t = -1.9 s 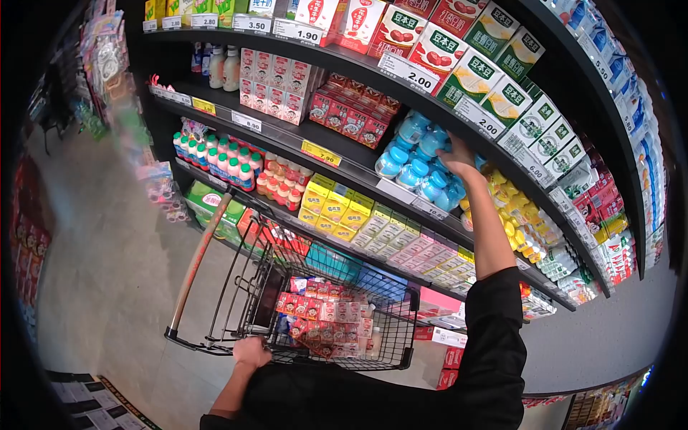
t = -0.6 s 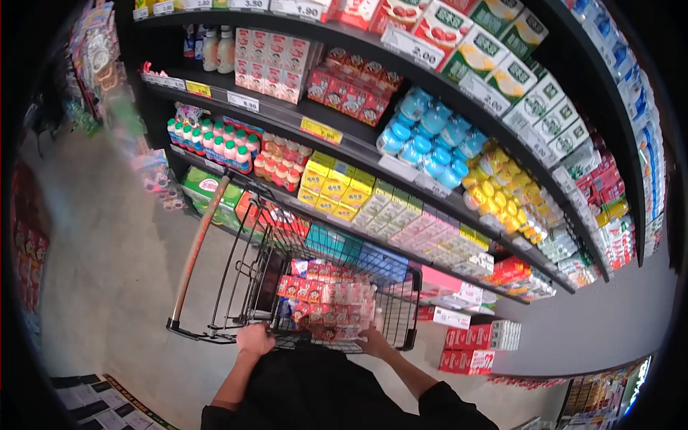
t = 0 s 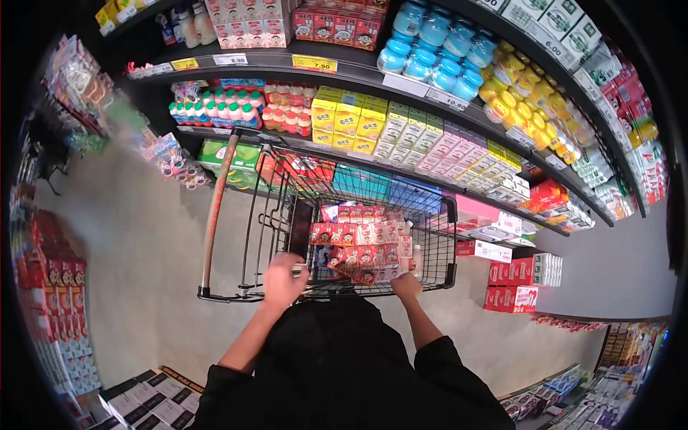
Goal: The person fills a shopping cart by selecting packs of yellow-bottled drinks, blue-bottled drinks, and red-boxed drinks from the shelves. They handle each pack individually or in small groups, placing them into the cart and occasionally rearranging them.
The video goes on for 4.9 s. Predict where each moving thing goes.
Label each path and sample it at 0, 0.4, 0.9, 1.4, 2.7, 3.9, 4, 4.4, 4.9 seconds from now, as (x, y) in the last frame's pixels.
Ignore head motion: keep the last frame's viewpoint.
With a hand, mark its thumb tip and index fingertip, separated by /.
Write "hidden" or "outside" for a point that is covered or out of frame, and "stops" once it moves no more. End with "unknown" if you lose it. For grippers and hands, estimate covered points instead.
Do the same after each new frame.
black wire shopping cart: (333, 228) (339, 226) (324, 230) (323, 239) (282, 261) (251, 241) (258, 239) (258, 241) (252, 230)
red drink carton multipack: (355, 257) (355, 257) (355, 257) (355, 257) (355, 257) (355, 257) (355, 257) (291, 273) (290, 260)
left hand: (304, 272)/(301, 262) (277, 254)/(245, 229) (266, 260)/(233, 235) (262, 276)/(230, 251) (216, 302)/(208, 296) (183, 279)/(174, 267) (185, 277)/(175, 263) (183, 276)/(173, 263) (178, 263)/(169, 246)
right hand: (394, 283)/(397, 283) (393, 282)/(400, 284) (384, 287)/(389, 290) (383, 296)/(390, 294) (343, 306)/(347, 306) (287, 298)/(299, 302) (289, 291)/(301, 296) (306, 272)/(310, 272) (299, 253)/(305, 254)

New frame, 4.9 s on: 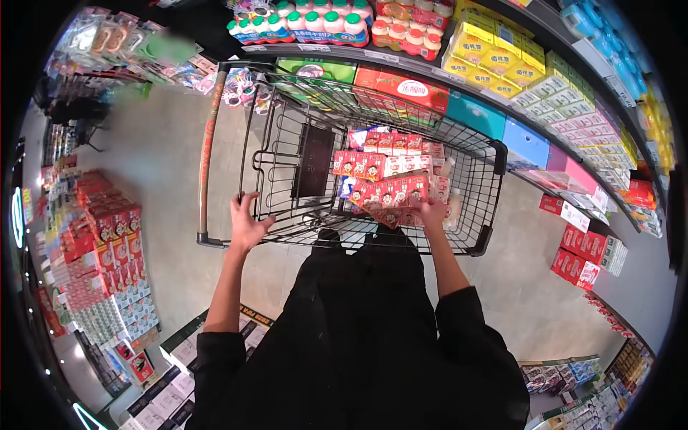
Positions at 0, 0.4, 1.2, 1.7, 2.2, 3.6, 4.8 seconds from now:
black wire shopping cart: (355, 163) (353, 155) (353, 155) (353, 151) (351, 153) (340, 164) (328, 165)
red drink carton multipack: (389, 193) (408, 207) (404, 189) outside outside outside outside
left hand: (269, 216)/(255, 196) (359, 217)/(340, 177) (410, 208)/(415, 191) (332, 211)/(332, 196) (338, 227)/(336, 221) (338, 230)/(336, 230) (346, 238)/(341, 236)
right hand: (414, 195)/(419, 196) (433, 217)/(441, 199) (417, 215)/(431, 170) (540, 8)/outside outside (387, 209)/(388, 202) (359, 187)/(367, 178)

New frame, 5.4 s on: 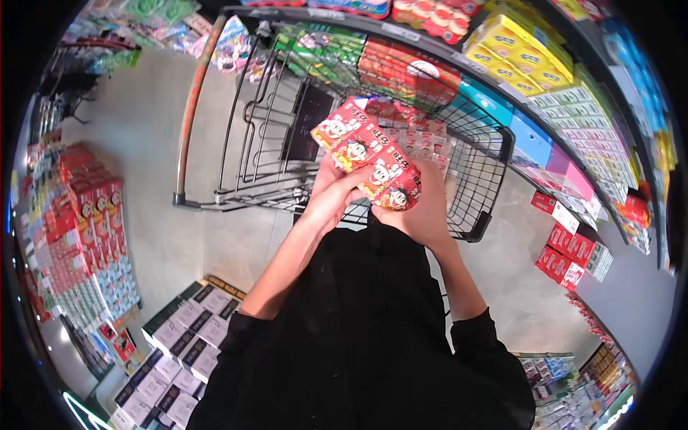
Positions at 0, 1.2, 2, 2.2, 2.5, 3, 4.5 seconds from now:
black wire shopping cart: (346, 129) (346, 129) (352, 114) (356, 113) (355, 108) (344, 129) (363, 124)
red drink carton multipack: (367, 154) (601, 52) hidden outside outside outside hidden
left hand: (373, 169)/(361, 143) (391, 195)/(399, 168) (325, 195)/(325, 188) (326, 192)/(326, 186) (320, 190)/(322, 184) (317, 204)/(318, 197) (315, 182)/(315, 178)
right hand: (383, 209)/(414, 164) (596, 55)/(585, 55) unknown

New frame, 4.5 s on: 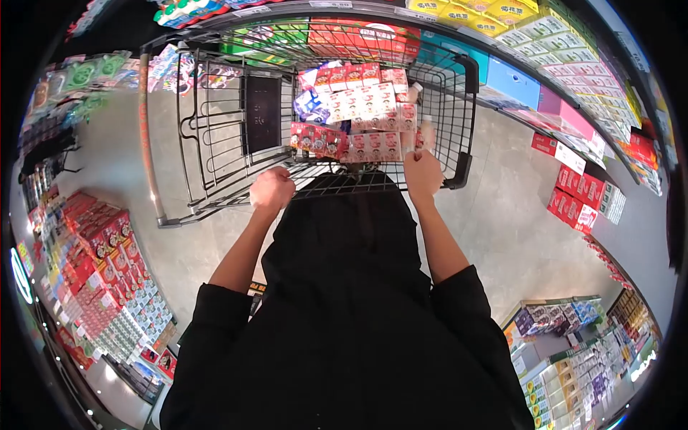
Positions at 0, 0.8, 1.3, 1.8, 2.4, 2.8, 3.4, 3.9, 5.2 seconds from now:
black wire shopping cart: (317, 113) (306, 122) (307, 124) (326, 120) (314, 119) (253, 131) (253, 131) (271, 108) (278, 102)
red drink carton multipack: (319, 141) (319, 141) (319, 141) (322, 142) (326, 130) (351, 136) (560, 8) hidden hidden
left hand: (285, 182)/(286, 176) (284, 179)/(285, 175) (298, 187)/(296, 182) (337, 149)/(330, 124) (327, 131)/(331, 135) (365, 185)/(318, 133) (304, 175)/(289, 141) (302, 179)/(298, 169) (299, 180)/(297, 178)
right hand: (413, 154)/(416, 161) (413, 148)/(418, 160) (415, 155)/(418, 166) (416, 153)/(419, 164) (411, 153)/(415, 163) (384, 155)/(363, 140) (519, 85)/(545, 46) unknown

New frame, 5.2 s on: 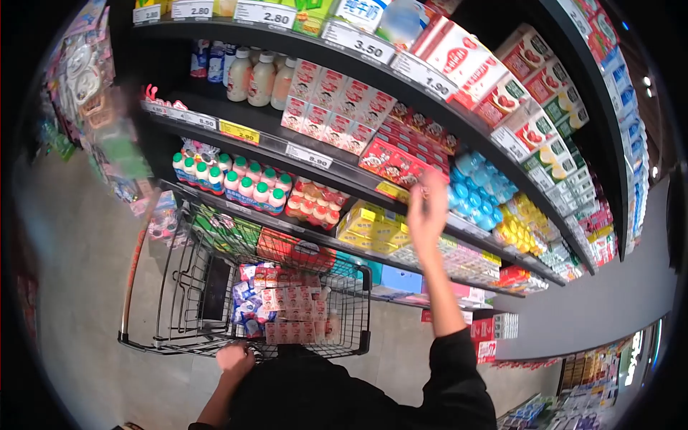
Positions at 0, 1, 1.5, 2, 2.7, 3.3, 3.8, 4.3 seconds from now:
black wire shopping cart: (249, 288) (251, 300) (262, 292) (261, 289) (233, 296) (212, 298) stops
left hand: (248, 351)/(245, 349) (199, 337)/(199, 335) (201, 344)/(201, 342) (200, 340)/(200, 339) (197, 343)/(196, 341) (177, 335)/(179, 331) stops
right hand: (415, 191)/(422, 179) (330, 343)/(333, 345) (336, 349)/(337, 350) (336, 348)/(336, 349) (321, 342)/(322, 345) (302, 349)/(308, 351) stops

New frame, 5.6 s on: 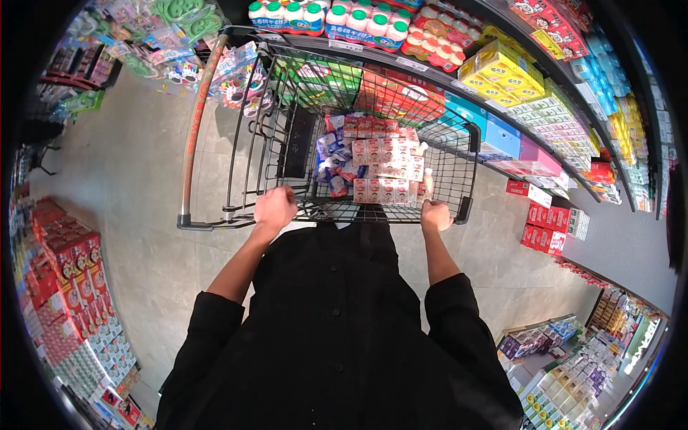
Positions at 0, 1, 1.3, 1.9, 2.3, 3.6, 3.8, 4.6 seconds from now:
black wire shopping cart: (335, 142) (335, 141) (334, 143) (343, 139) (349, 135) (339, 132) (339, 124) (339, 124)
pink and white drink carton multipack: (381, 152) (381, 152) (381, 152) (381, 152) (381, 152) (388, 172) (375, 190) (376, 114)
left hand: (289, 199)/(290, 195) (290, 199)/(291, 194) (290, 201)/(290, 196) (295, 200)/(295, 195) (290, 201)/(289, 199) (312, 197)/(307, 189) (334, 173)/(335, 166) (342, 132)/(332, 91)
right hand: (428, 201)/(431, 205) (427, 202)/(431, 204) (427, 203)/(430, 205) (427, 205)/(432, 206) (417, 206)/(420, 201) (402, 186)/(407, 173) (409, 205)/(407, 183) (413, 124)/(407, 90)

